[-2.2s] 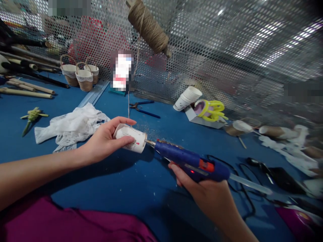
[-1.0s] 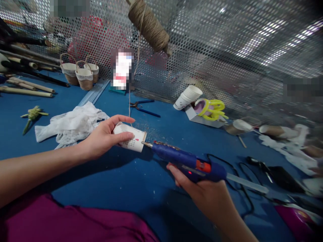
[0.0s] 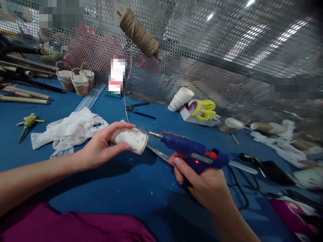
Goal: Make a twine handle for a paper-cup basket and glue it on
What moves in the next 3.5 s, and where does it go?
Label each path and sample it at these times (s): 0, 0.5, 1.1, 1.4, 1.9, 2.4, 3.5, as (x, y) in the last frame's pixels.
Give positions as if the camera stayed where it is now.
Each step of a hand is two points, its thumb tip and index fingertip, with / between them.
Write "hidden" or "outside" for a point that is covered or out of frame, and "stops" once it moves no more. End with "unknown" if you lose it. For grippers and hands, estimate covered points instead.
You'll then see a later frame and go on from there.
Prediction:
white paper cup: (131, 139) (130, 136) (138, 144) (141, 147) (135, 159) (133, 159) (129, 145)
blue hot glue gun: (194, 152) (182, 134) (163, 132) (171, 136) (171, 136) (171, 136) (171, 127)
strand of jute twine: (126, 109) (125, 106) (128, 105) (130, 106) (127, 115) (118, 118) (114, 110)
left hand: (130, 145)/(134, 128) (126, 133)/(132, 127) (133, 151)/(135, 131) (134, 159)/(139, 137) (135, 162)/(145, 141) (134, 159)/(143, 147) (131, 143)/(135, 142)
right hand: (173, 155)/(170, 161) (174, 136)/(177, 144) (167, 130)/(165, 136) (157, 148)/(150, 142) (157, 151)/(144, 149) (148, 154)/(144, 141) (173, 138)/(175, 131)

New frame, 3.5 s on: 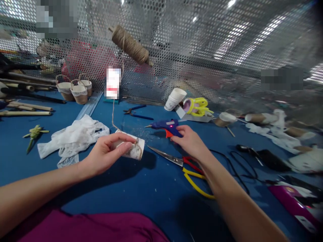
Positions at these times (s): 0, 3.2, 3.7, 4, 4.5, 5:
blue hot glue gun: (168, 126) hidden hidden hidden (187, 159) (185, 157)

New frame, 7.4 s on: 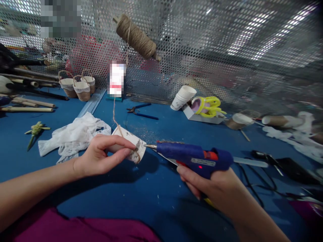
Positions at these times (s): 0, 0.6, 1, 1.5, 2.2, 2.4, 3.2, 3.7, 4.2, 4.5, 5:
blue hot glue gun: (196, 157) (195, 158) (198, 158) (197, 162) (198, 164) (197, 161) (192, 153) (194, 156) (193, 156) (189, 151) (193, 151)
right hand: (174, 164)/(184, 179) (172, 165)/(180, 175) (175, 166)/(189, 182) (174, 169)/(185, 181) (174, 170)/(191, 188) (174, 167)/(194, 187) (170, 162)/(181, 179) (171, 163)/(179, 178) (171, 162)/(178, 177) (171, 159)/(177, 174) (174, 158)/(179, 173)

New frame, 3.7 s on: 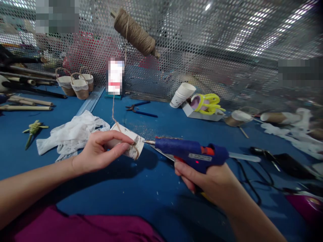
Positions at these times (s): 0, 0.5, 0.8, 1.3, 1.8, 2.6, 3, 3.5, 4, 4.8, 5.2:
blue hot glue gun: (193, 153) (192, 152) (189, 148) (192, 147) (192, 149) (187, 147) (188, 148) (189, 151) (188, 157) (184, 147) (181, 132)
right hand: (170, 160)/(178, 175) (170, 158)/(177, 173) (170, 156)/(176, 171) (173, 155)/(178, 169) (173, 158)/(179, 169) (170, 155)/(178, 171) (171, 156)/(178, 172) (169, 159)/(178, 176) (168, 165)/(182, 183) (167, 154)/(171, 168) (173, 137)/(175, 140)

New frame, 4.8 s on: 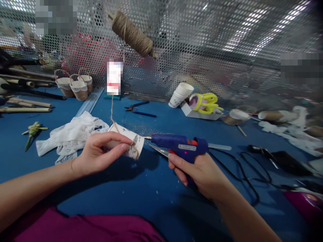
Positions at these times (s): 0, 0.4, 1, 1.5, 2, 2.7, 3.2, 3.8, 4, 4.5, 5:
white paper cup: (127, 141) (126, 142) (129, 150) (131, 155) (131, 157) (131, 156) (131, 156) (131, 155) (130, 154) (129, 153) (128, 153)
blue hot glue gun: (182, 146) (179, 132) (170, 128) stops
strand of jute twine: (112, 110) (111, 110) (121, 109) (127, 111) (136, 114) (141, 108) (139, 107) (138, 108) (138, 109) (135, 107) (133, 105)
left hand: (125, 145)/(131, 144) (127, 145)/(132, 144) (131, 156)/(135, 149) (133, 160)/(132, 155) (134, 158)/(132, 153) (133, 157)/(132, 153) (133, 156)/(131, 152) (131, 155)/(130, 152) (131, 155)/(128, 151) (131, 153)/(128, 149) (131, 149)/(128, 146)
right hand: (166, 154)/(170, 167) (171, 137)/(174, 139) (162, 128)/(167, 135) (138, 135)/(138, 136) (154, 142)/(148, 134) (150, 136)/(152, 141) (149, 136)/(150, 142) (145, 138)/(148, 147) (144, 140)/(146, 146) (142, 140)/(144, 148) (141, 139)/(142, 147)

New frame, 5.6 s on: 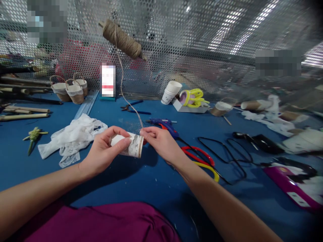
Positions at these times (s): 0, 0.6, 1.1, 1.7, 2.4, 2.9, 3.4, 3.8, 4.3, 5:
white paper cup: (127, 145) (125, 138) stops
strand of jute twine: (127, 101) (119, 104) (119, 104) (119, 105) (118, 105) (120, 104) (120, 103) stops
left hand: (130, 139)/(127, 137) (126, 133)/(125, 131) (127, 136)/(127, 134) (127, 138)/(128, 135) (127, 139)/(128, 135) (128, 138)/(127, 136) (127, 139)/(128, 136) (127, 138)/(127, 136) (128, 138)/(128, 136) (126, 133)/(125, 133)
right hand: (140, 131)/(141, 134) (138, 142)/(137, 143) (139, 138)/(138, 142) (138, 139)/(137, 144) (138, 139)/(138, 145) (138, 138)/(137, 145) (137, 140)/(137, 146) (138, 138)/(138, 146) (138, 141)/(137, 146) (138, 137)/(137, 144)

